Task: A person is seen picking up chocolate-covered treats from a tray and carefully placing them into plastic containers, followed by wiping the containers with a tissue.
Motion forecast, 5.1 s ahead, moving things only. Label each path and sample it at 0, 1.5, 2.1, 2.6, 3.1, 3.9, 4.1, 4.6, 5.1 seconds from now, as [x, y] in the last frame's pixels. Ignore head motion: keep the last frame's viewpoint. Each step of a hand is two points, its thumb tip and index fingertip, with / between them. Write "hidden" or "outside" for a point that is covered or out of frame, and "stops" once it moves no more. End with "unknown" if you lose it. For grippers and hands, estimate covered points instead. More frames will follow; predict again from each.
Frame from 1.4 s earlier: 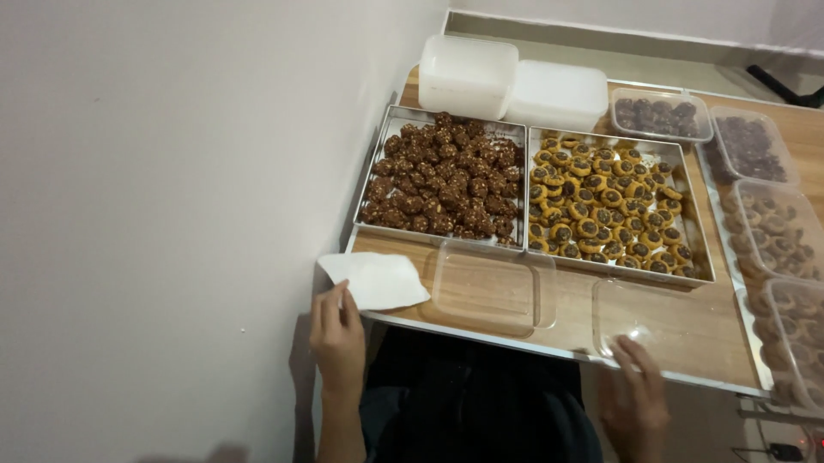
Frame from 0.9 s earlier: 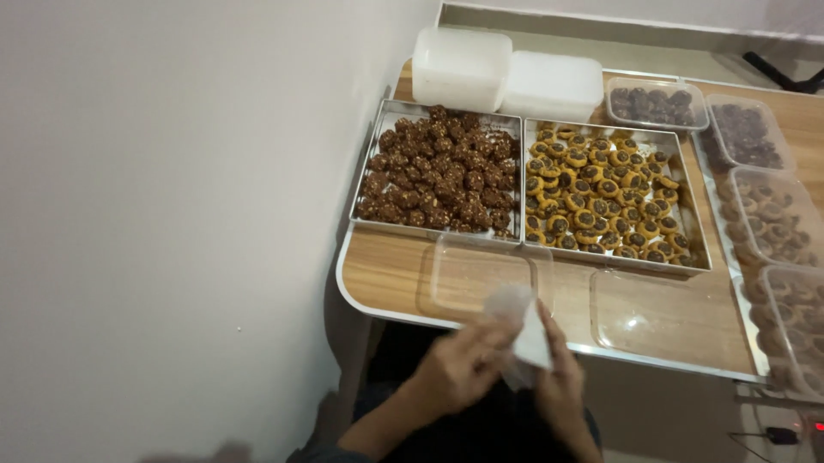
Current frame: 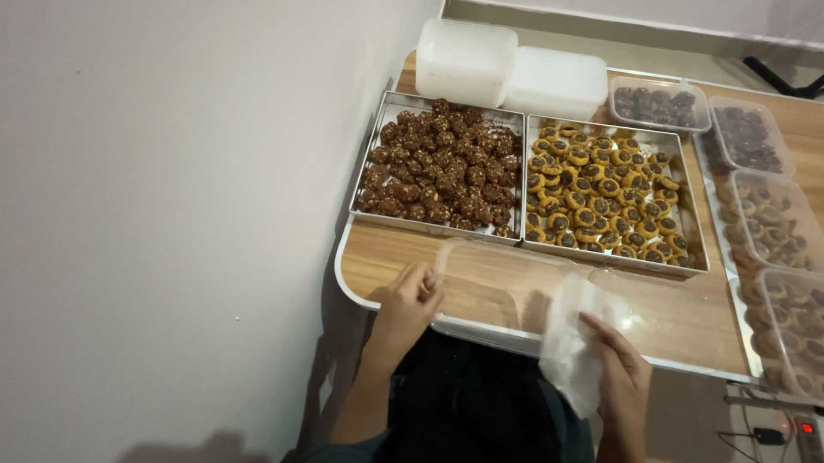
white tissue: [575, 342] [519, 268] [452, 254] [402, 334] [430, 291] [453, 262] [451, 273] [421, 330] [474, 306]
empty clear plastic container: [502, 296] [500, 292] [432, 281] [406, 322] [436, 309] [433, 298] [439, 298] [454, 295] [456, 314]
left hand: [438, 285]/[426, 293] [451, 336]/[446, 296] [394, 336]/[386, 326] [359, 363]/[325, 329] [395, 325]/[384, 298] [420, 340]/[419, 310] [424, 352]/[414, 305] [444, 358]/[419, 333] [433, 364]/[409, 347]
right hand: [599, 342]/[588, 319] [492, 300]/[538, 265] [436, 310]/[432, 295] [412, 358]/[385, 344] [460, 324]/[462, 310] [446, 286]/[447, 270] [442, 311]/[433, 306] [439, 349]/[419, 347] [506, 308]/[473, 287]

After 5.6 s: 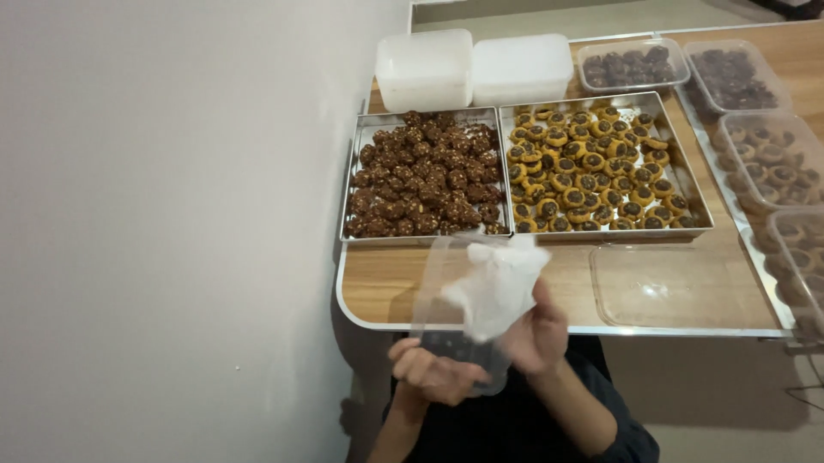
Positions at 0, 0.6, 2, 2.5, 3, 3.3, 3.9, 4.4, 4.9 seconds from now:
white tissue: [500, 286] [467, 296] [486, 320] [527, 331] [491, 316] [549, 267] [508, 303] [501, 301] [522, 289]
empty clear plastic container: [465, 313] [483, 314] [500, 305] [519, 302] [508, 293] [522, 296] [510, 299] [523, 290] [517, 289]
left hand: [477, 368]/[466, 356] [512, 380]/[500, 368] [505, 363]/[504, 354] [526, 389]/[496, 338] [481, 353]/[462, 303] [482, 335]/[478, 295] [469, 337]/[461, 305] [481, 335]/[469, 296] [478, 329]/[472, 298]
right hand: [537, 275]/[499, 263] [499, 296]/[450, 290] [524, 339]/[508, 327] [523, 365]/[511, 347] [493, 361]/[483, 340] [533, 303]/[526, 286] [506, 342]/[495, 323] [504, 347]/[496, 340] [513, 325]/[511, 317]

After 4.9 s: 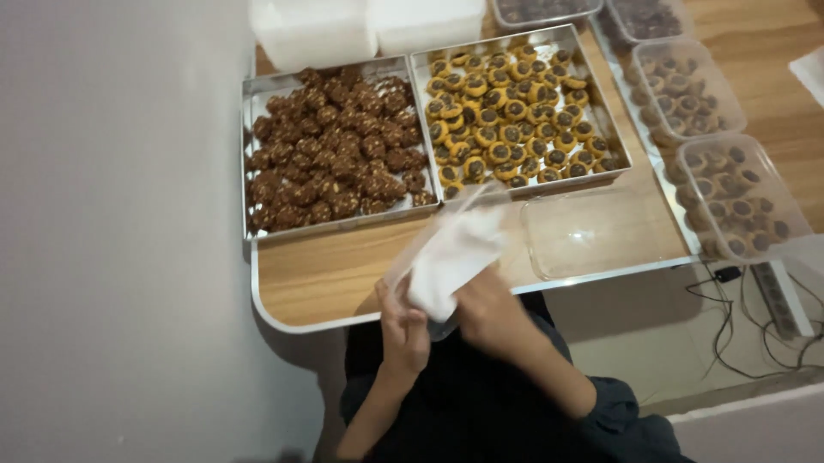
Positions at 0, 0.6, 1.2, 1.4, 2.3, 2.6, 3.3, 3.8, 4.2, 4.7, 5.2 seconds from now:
white tissue: [455, 258] [442, 285] [476, 252] [444, 273] [471, 264] [423, 299] [422, 293] [434, 294] [429, 306] [422, 302] [477, 290]
empty clear plastic container: [449, 260] [437, 263] [442, 275] [454, 266] [432, 271] [431, 260] [440, 258] [443, 263] [436, 270] [430, 262] [412, 277]
left hand: [414, 311]/[406, 276] [398, 315]/[383, 276] [404, 324]/[383, 283] [415, 320]/[387, 277] [386, 316]/[389, 282] [369, 309]/[377, 274] [389, 308]/[403, 279] [400, 317]/[411, 284] [379, 322]/[387, 277] [383, 313]/[384, 277] [409, 320]/[370, 252]
right hand: [450, 297]/[448, 288] [444, 312]/[436, 300] [468, 286]/[461, 275] [443, 310]/[435, 299] [459, 302]/[456, 293] [418, 340]/[417, 330] [421, 323]/[409, 310] [432, 324]/[422, 300] [433, 342]/[420, 323] [423, 338]/[419, 332] [492, 318]/[491, 295]

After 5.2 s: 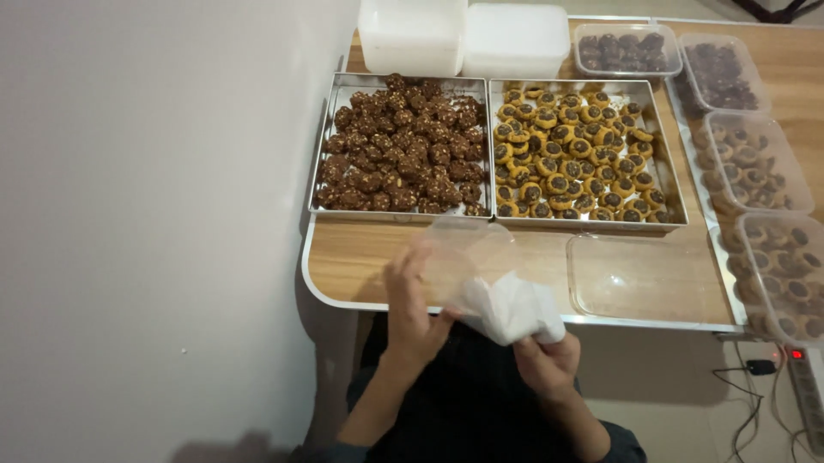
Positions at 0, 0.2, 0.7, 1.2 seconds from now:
white tissue: [511, 309] [503, 307] [499, 313] [500, 325]
empty clear plastic container: [465, 277] [459, 296] [458, 320] [454, 330]
left hand: [456, 314]/[428, 246] [449, 306]/[419, 249] [472, 336]/[440, 283] [472, 358]/[435, 303]
right hand: [521, 339]/[524, 317] [532, 328]/[525, 313] [510, 309]/[499, 325] [512, 338]/[521, 351]

